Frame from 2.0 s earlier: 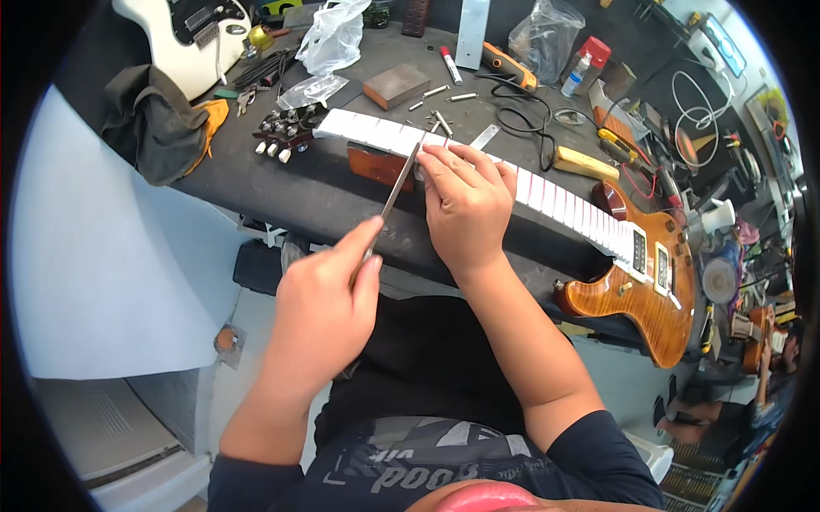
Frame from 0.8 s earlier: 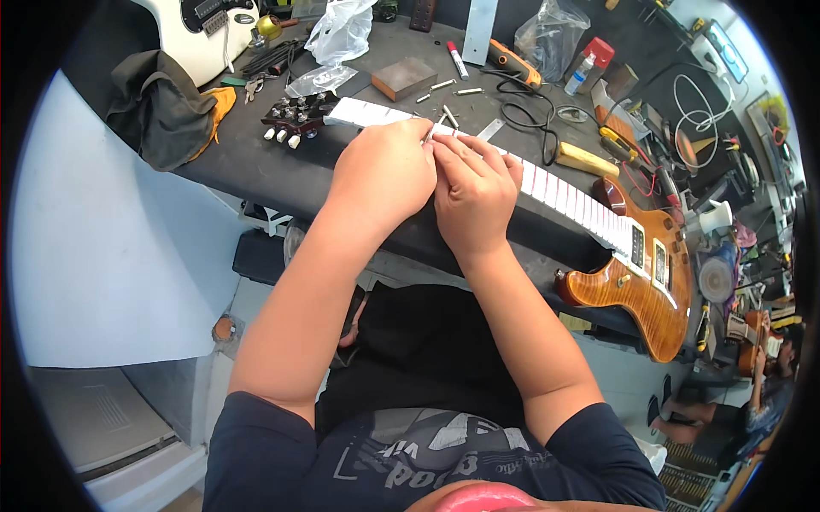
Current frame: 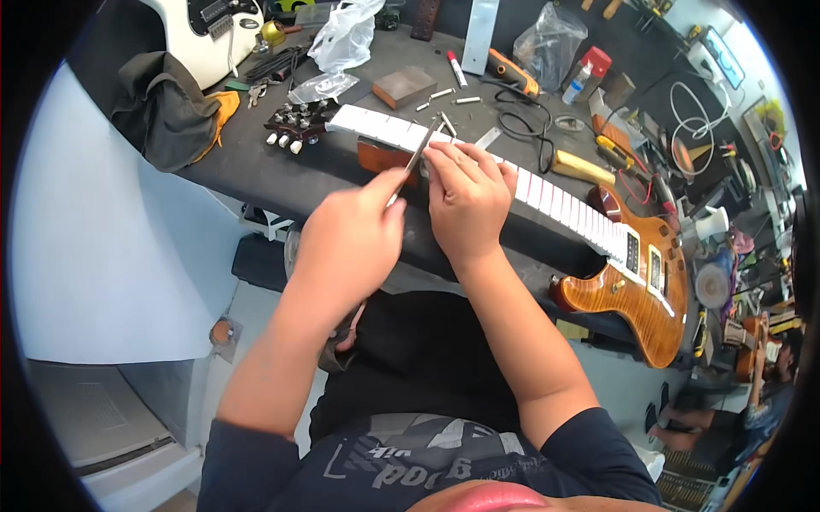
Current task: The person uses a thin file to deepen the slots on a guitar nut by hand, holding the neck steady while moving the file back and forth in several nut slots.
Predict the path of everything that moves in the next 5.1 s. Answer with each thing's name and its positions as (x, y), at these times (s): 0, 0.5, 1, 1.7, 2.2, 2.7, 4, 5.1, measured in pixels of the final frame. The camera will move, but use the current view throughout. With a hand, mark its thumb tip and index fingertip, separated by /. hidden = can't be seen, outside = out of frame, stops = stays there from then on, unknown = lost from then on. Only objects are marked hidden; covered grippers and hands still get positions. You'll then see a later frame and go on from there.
thin metal file with wooden handle: (413, 163) (410, 160) (414, 148) (381, 214) (382, 237) (364, 229) (399, 192) (403, 176)
left hand: (393, 203)/(397, 174) (393, 192)/(400, 163) (404, 184)/(409, 157) (365, 259)/(374, 220) (361, 282)/(370, 243) (351, 284)/(352, 241) (386, 231)/(391, 199) (385, 219)/(392, 183)
right hand: (430, 161)/(427, 148) (427, 162)/(424, 150) (429, 160)/(428, 147) (432, 157)/(433, 148) (430, 163)/(430, 151) (438, 212)/(440, 199) (421, 202)/(431, 149) (423, 204)/(425, 152)

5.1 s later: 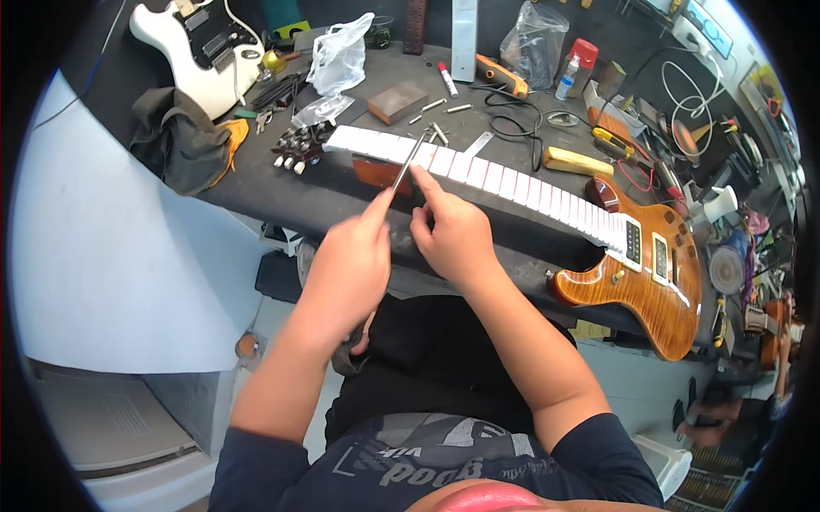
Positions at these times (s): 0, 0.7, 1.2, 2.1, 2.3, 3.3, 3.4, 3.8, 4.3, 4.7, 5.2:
thin metal file with wooden handle: (396, 186) (378, 222) (403, 187) (399, 186) (402, 181) (353, 227) (365, 218) (396, 185) (400, 170) (399, 186) (359, 236)
left hand: (382, 226)/(387, 193) (361, 264)/(369, 226) (386, 230)/(391, 197) (382, 225)/(389, 193) (386, 212)/(393, 181) (338, 275)/(348, 235) (344, 266)/(354, 225) (388, 220)/(392, 186) (390, 205)/(398, 166) (381, 225)/(390, 187) (343, 288)/(353, 243)

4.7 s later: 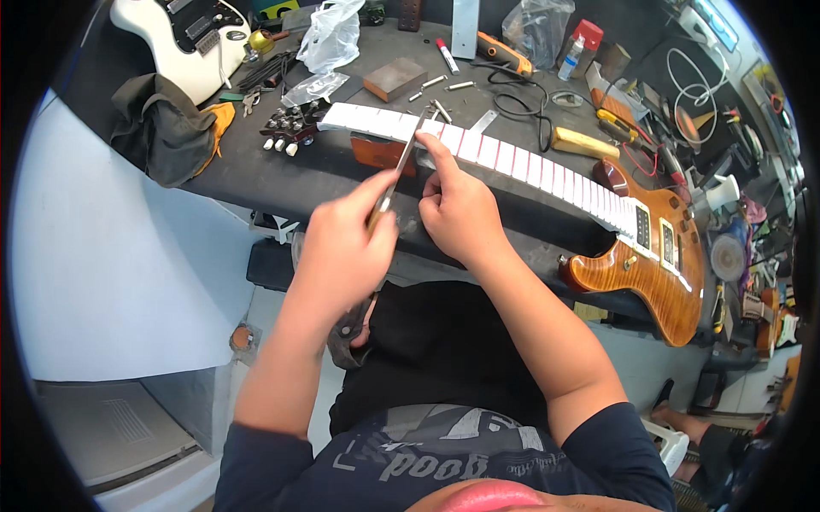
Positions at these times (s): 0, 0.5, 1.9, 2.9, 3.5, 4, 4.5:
thin metal file with wooden handle: (400, 168) (358, 223) (400, 142) (342, 239) (314, 264) (326, 260) (404, 300)
left hand: (382, 211)/(390, 170) (343, 282)/(352, 232) (394, 161)/(400, 128) (332, 299)/(334, 250) (328, 296)/(321, 270) (328, 308)/(320, 273) (394, 345)/(393, 308)
right hand: (430, 194)/(419, 134) (432, 194)/(428, 130) (426, 193)/(415, 132) (438, 191)/(444, 126) (422, 193)/(417, 178) (425, 207)/(421, 192) (412, 286)/(408, 290)

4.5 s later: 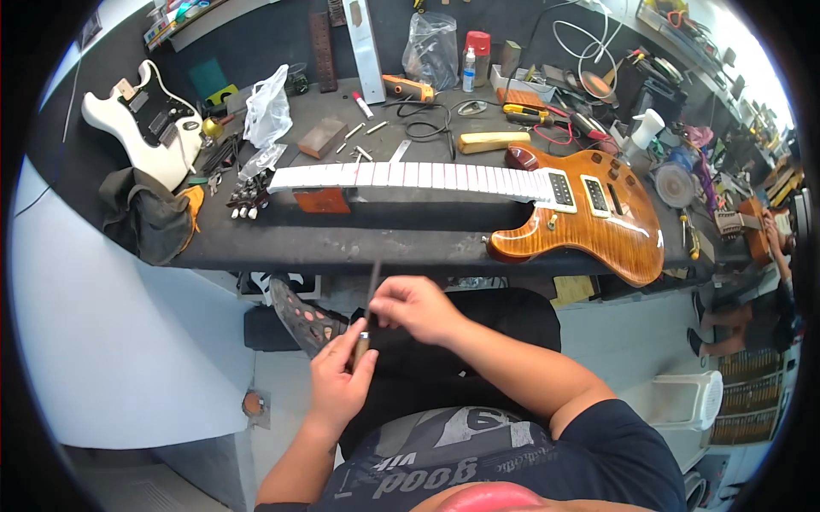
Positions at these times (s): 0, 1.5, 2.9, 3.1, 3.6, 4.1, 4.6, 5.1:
thin metal file with wooden handle: (369, 311) (390, 313) (302, 271) (344, 231) (348, 165) (347, 181) (349, 212) (343, 231)
left hand: (370, 352)/(361, 320) (373, 357)/(374, 322) (301, 312)/(299, 288) (336, 268)/(336, 241) (341, 196)/(340, 179) (340, 212)/(340, 193) (341, 242)/(337, 217) (337, 250)/(338, 224)
right hand: (373, 298)/(373, 304) (410, 258)/(409, 264) (372, 222)/(376, 212) (374, 229)/(375, 195) (365, 236)/(362, 192) stops

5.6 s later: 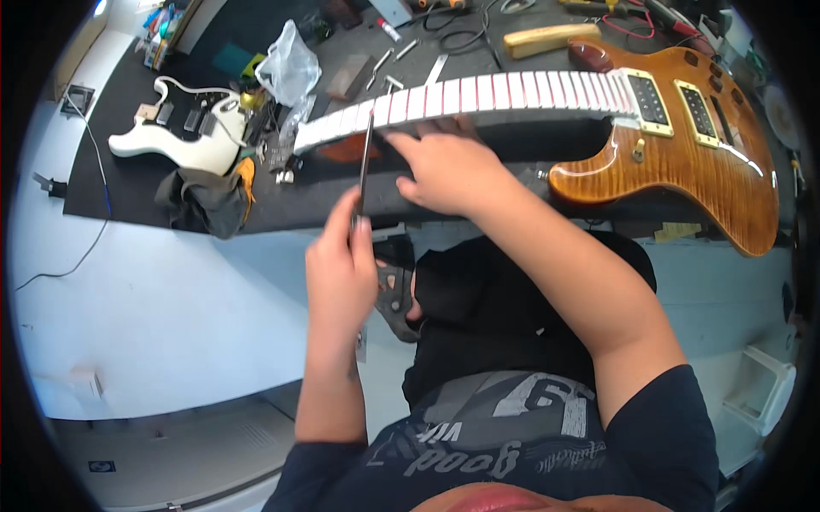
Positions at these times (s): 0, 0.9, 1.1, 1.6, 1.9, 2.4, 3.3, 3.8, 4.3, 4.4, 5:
thin metal file with wooden handle: (361, 183) (363, 181) (358, 121) (371, 135) (357, 121) (356, 112) (357, 105) (365, 163) (373, 159) (364, 113) (358, 109)
left hand: (363, 208)/(361, 181) (362, 210)/(359, 187) (353, 144)/(350, 125) (358, 168)/(357, 145) (352, 148)/(349, 130) (353, 132)/(345, 117) (358, 127)/(352, 108) (373, 201)/(368, 175) (381, 200)/(371, 162) (365, 151)/(358, 118) (361, 151)/(357, 122)
right hand: (409, 178)/(397, 130) (407, 179)/(398, 128) (401, 181)/(390, 129) (409, 178)/(399, 127) (401, 182)/(392, 130) (398, 181)/(391, 130) (402, 175)/(399, 137) (478, 389)/(445, 344) (432, 108)/(416, 102) (425, 104)/(407, 99) (418, 95)/(402, 98)

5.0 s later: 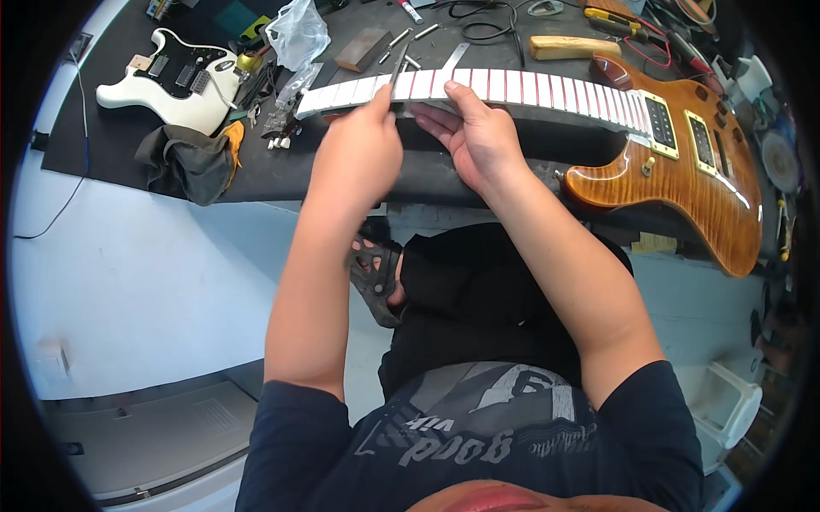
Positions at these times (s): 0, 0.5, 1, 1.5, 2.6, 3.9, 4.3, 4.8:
thin metal file with wooden handle: (392, 82) (396, 99) (398, 116) (397, 136) (400, 130) (399, 131) (394, 88) (369, 175)
left hand: (389, 123)/(387, 94) (392, 138)/(390, 105) (391, 158)/(388, 123) (391, 166)/(389, 134) (392, 158)/(387, 127) (388, 167)/(384, 131) (388, 114)/(385, 83) (362, 213)/(363, 177)

